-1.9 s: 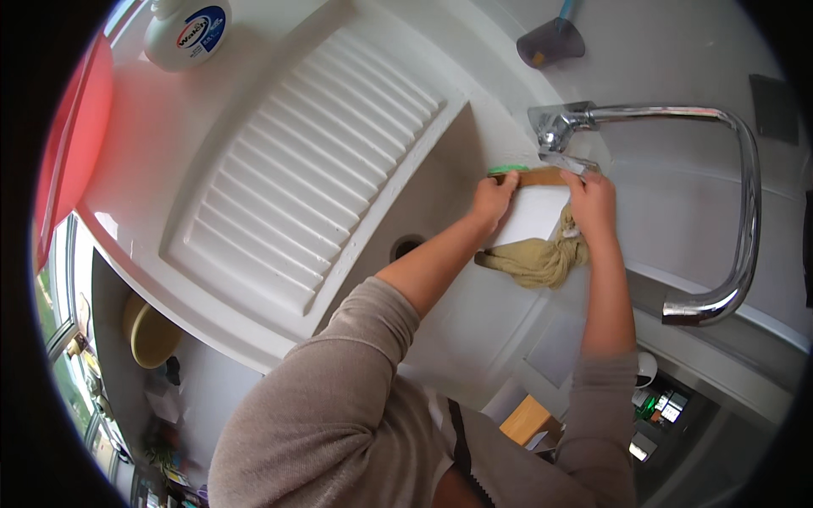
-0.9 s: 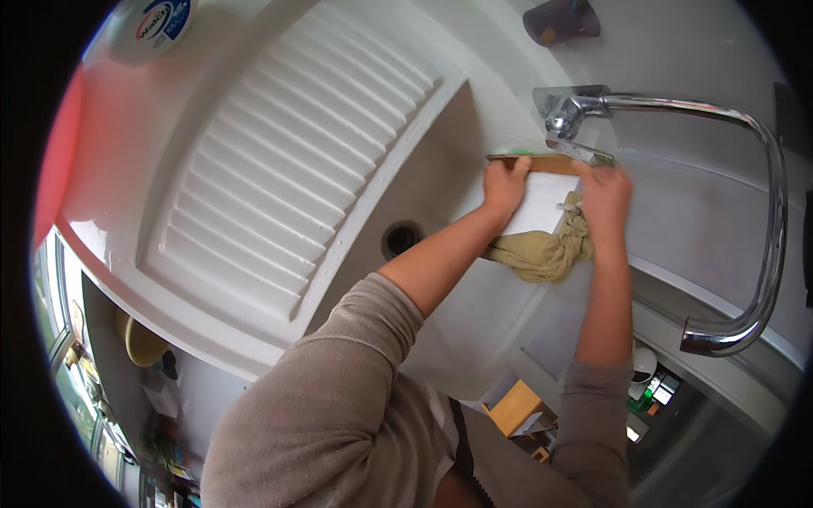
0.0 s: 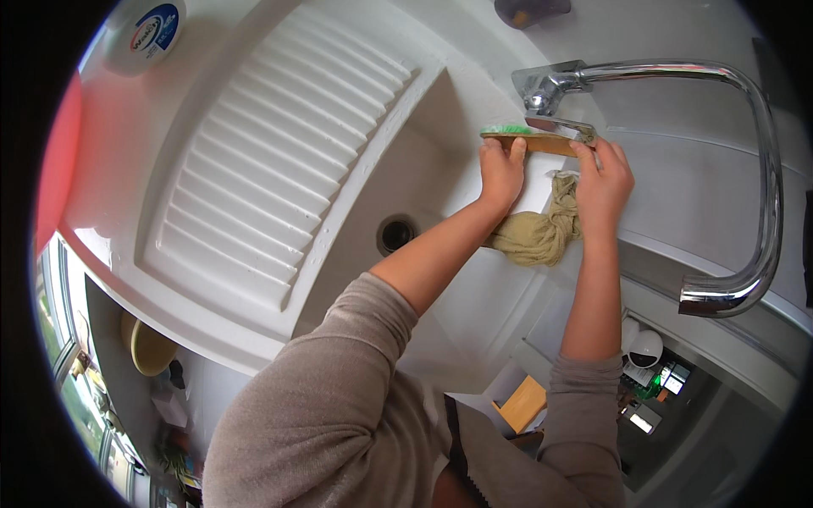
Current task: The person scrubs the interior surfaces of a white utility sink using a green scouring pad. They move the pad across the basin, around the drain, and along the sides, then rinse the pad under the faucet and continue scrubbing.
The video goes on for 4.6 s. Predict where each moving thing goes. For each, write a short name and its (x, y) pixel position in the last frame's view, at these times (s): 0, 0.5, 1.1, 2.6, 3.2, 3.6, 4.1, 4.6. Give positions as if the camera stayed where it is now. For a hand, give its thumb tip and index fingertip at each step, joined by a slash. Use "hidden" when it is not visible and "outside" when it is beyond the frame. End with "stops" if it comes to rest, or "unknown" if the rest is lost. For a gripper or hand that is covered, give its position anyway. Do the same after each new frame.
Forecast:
wooden scrub brush with green bristles: (536, 142) (512, 141) (485, 114) (443, 126) (444, 127) (439, 133) (440, 143) (453, 158)
left hand: (521, 140)/(508, 144) (495, 136)/(496, 143) (474, 119)/(475, 136) (434, 122)/(444, 133) (437, 126)/(443, 135) (426, 132)/(438, 135) (427, 126)/(430, 121) (436, 131)/(437, 132)
right hand: (585, 144)/(593, 138) (534, 149)/(544, 141) (506, 106)/(515, 112) (452, 112)/(463, 117) (456, 115)/(467, 121) (453, 124)/(463, 132) (538, 184)/(544, 164) (535, 183)/(535, 176)

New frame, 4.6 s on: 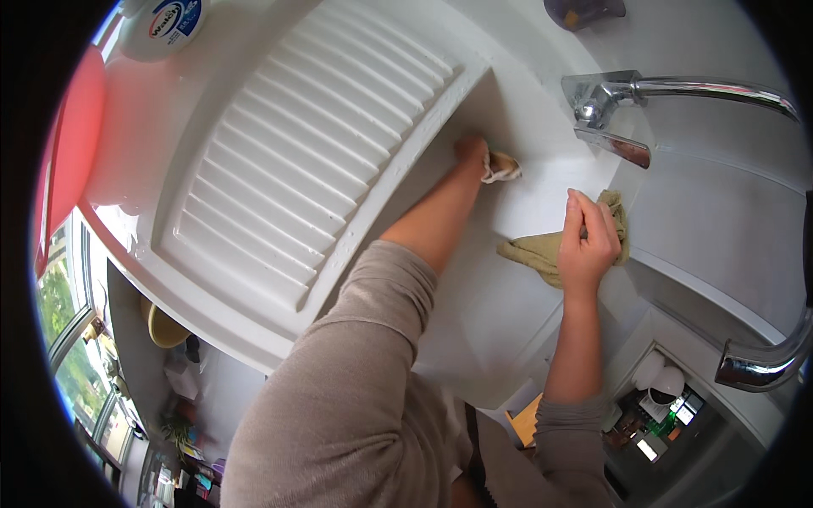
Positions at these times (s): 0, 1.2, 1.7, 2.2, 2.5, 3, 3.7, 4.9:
wooden scrub brush with green bristles: (489, 159) (485, 155) (509, 153) (504, 158) (512, 151) (488, 137) (498, 138) (546, 126)
left hand: (472, 129)/(474, 130) (468, 130)/(472, 128) (491, 133)/(481, 129) (499, 131)/(499, 130) (492, 130)/(493, 132) (470, 126)/(480, 127) (464, 121)/(463, 132) (497, 82)/(484, 94)
right hand: (575, 195)/(575, 187) (571, 195)/(571, 192) (570, 196)/(570, 193) (574, 195)/(574, 190) (596, 208)/(581, 201) (589, 205)/(578, 203) (586, 200)/(578, 201) (578, 200)/(576, 203)

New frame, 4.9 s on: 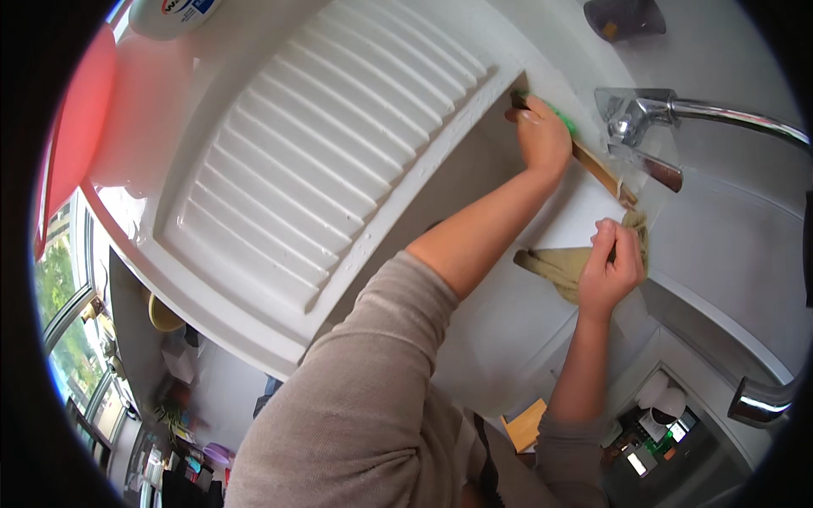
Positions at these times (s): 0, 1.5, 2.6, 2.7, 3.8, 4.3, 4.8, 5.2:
wooden scrub brush with green bristles: (574, 147) (515, 183) (445, 158) (445, 141) (489, 93) (497, 120) (474, 82) (478, 112)
left hand: (531, 98)/(515, 108) (538, 136)/(495, 132) (468, 90)/(482, 90) (468, 89)/(480, 89) (472, 89)/(486, 80) stops
right hand: (605, 227)/(602, 229) (499, 250)/(542, 217) (454, 143)/(462, 132) (454, 138)/(462, 126) (504, 101)/(502, 97) (506, 125)/(506, 120) (495, 112)/(493, 107) (500, 119)/(492, 113)

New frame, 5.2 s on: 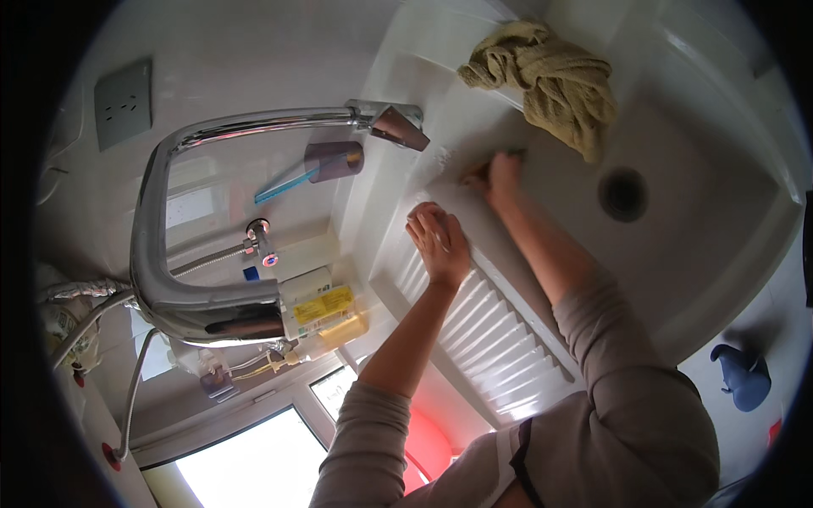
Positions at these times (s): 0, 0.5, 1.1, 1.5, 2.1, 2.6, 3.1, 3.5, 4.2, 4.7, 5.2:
wooden scrub brush with green bristles: (492, 168) (483, 179) (492, 165) (482, 159) (486, 160) (452, 159) (498, 122) (491, 146) (474, 160) (465, 149) (485, 133)
right hand: (490, 151)/(493, 149) (490, 154)/(497, 144) (502, 147)/(502, 143) (497, 133)/(494, 129) (489, 138)/(504, 127) (449, 148)/(478, 114) (494, 142)/(481, 110) (483, 160)/(460, 148) (471, 161)/(452, 141) (476, 156)/(449, 146) (479, 157)/(453, 138)

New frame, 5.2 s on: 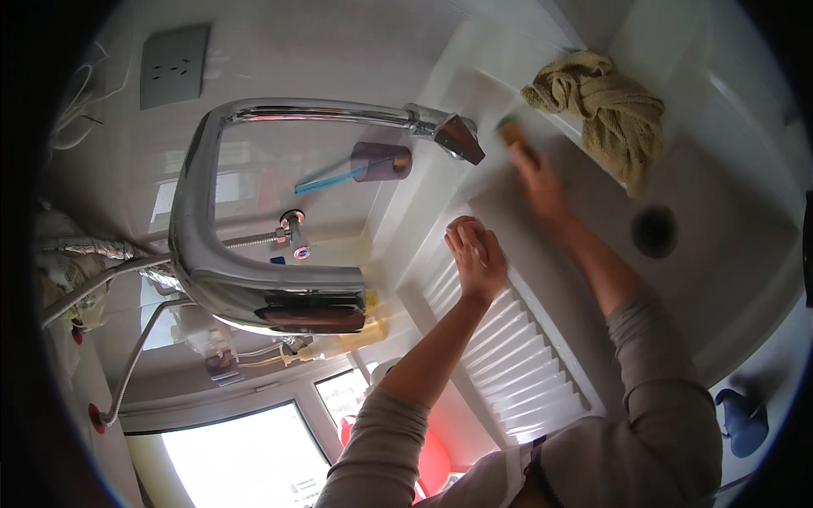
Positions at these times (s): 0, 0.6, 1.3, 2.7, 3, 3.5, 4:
wooden scrub brush with green bristles: (528, 157) (523, 149) (505, 136) (514, 163) (521, 192) (498, 197) (532, 231)
left hand: (483, 238)/(481, 234) (483, 238)/(480, 233) (483, 237)/(482, 232) (485, 238)/(482, 232) (473, 232)/(465, 222) (458, 224)/(445, 212) (459, 222)/(446, 211)
right hand: (520, 180)/(498, 159) (525, 174)/(503, 149) (515, 165)/(502, 132) (526, 188)/(502, 162) (526, 208)/(494, 195) (511, 213)/(479, 209) (530, 233)/(520, 216)

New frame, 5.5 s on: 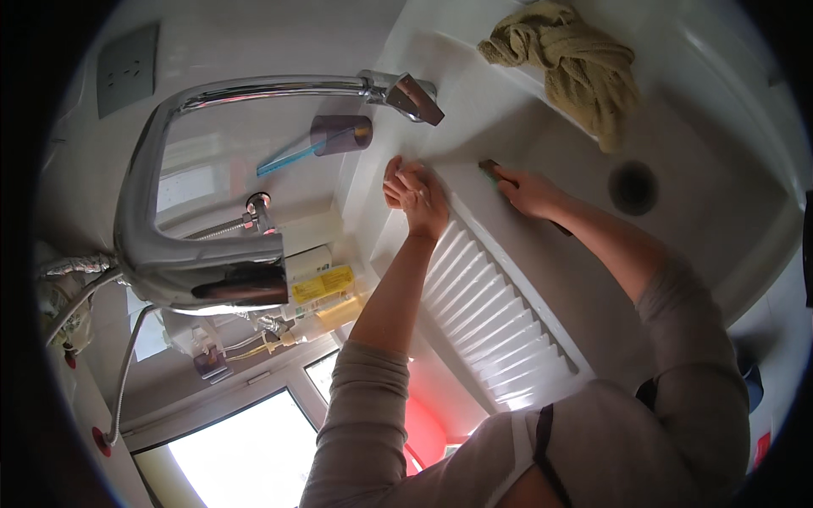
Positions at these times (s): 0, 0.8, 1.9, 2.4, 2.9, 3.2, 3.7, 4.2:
wooden scrub brush with green bristles: (521, 196) (495, 209) (571, 222) (553, 264) (569, 223) (557, 208) (537, 210) (535, 208)
right hand: (497, 187)/(489, 172) (481, 190)/(471, 182) (539, 209)/(528, 190) (545, 254)/(535, 228) (548, 207)/(544, 195) (529, 193)/(525, 181) (521, 192)/(514, 179) (519, 193)/(512, 179)

